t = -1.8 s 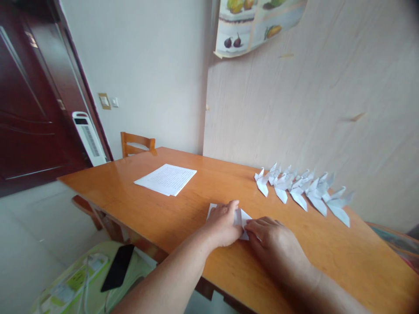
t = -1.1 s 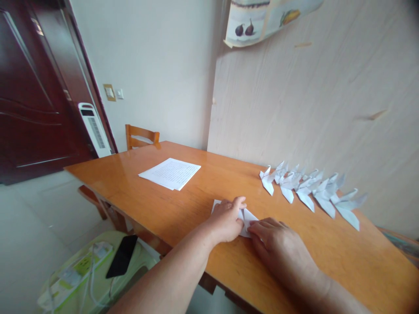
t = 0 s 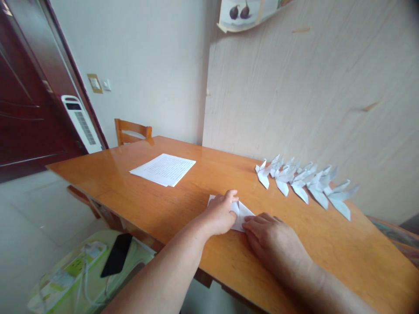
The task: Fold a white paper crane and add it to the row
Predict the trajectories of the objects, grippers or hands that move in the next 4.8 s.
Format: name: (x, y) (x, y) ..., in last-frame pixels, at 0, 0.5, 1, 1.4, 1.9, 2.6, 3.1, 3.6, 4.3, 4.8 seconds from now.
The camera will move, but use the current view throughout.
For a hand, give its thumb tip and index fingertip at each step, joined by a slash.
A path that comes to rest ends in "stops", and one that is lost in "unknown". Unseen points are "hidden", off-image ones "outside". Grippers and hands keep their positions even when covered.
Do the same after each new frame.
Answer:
left hand: (232, 215)/(238, 193) (231, 214)/(238, 192) (233, 214)/(240, 194) (233, 214)/(240, 194) (233, 214)/(240, 194) (231, 212)/(239, 196) (239, 215)/(244, 210) (230, 211)/(242, 205) (246, 217)/(245, 209) (244, 220)/(246, 208)
right hand: (251, 230)/(250, 239) (252, 233)/(251, 240) (253, 234)/(251, 241) (252, 234)/(251, 240) (252, 234)/(249, 239) (254, 235)/(249, 240) (253, 237)/(246, 238) (253, 235)/(248, 239) (255, 239)/(245, 236) (259, 226)/(250, 229)

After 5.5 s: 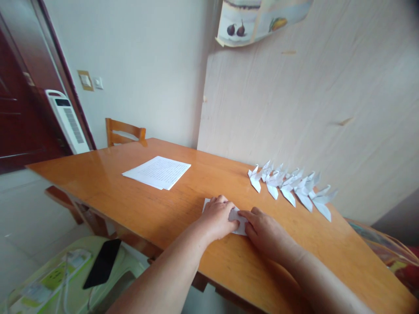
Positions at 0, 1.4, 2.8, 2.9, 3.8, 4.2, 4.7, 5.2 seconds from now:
right hand: (249, 224)/(240, 220) (245, 220)/(234, 209) (252, 221)/(239, 217) (253, 221)/(240, 218) (269, 233)/(254, 229) (274, 236)/(259, 234) (279, 240)/(262, 237) (283, 244)/(266, 240)

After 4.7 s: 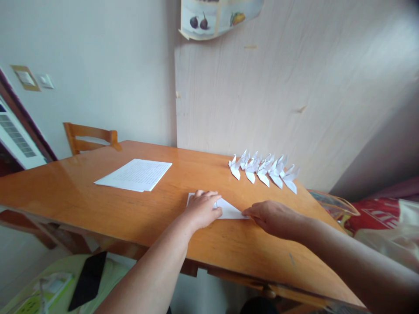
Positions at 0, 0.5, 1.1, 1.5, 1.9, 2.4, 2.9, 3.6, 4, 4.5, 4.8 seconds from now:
left hand: (220, 209)/(221, 197) (220, 209)/(221, 196) (220, 209)/(221, 196) (219, 209)/(221, 197) (219, 209)/(222, 197) (223, 211)/(222, 198) (223, 211)/(222, 198) (223, 210)/(214, 184) (223, 211)/(215, 183) (223, 211)/(217, 185) (223, 211)/(218, 188)
right hand: (256, 218)/(243, 219) (259, 220)/(246, 220) (262, 224)/(250, 224) (264, 226)/(252, 226) (264, 225)/(253, 224) (255, 223)/(248, 225) (247, 219)/(237, 212) (228, 204)/(222, 200) (224, 201)/(217, 196) (229, 203)/(221, 200) (242, 211)/(234, 209)

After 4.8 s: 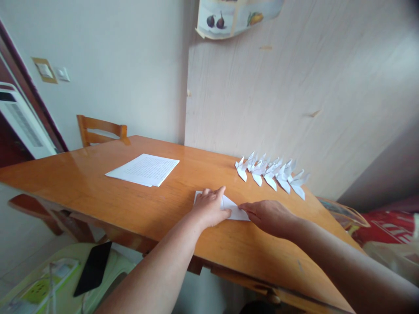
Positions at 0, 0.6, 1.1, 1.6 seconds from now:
left hand: (230, 211)/(225, 188) (229, 211)/(226, 190) (223, 201)/(226, 190) (216, 195)/(218, 185)
right hand: (249, 213)/(240, 210) (268, 230)/(260, 229) (271, 233)/(263, 232) (271, 230)/(264, 226)

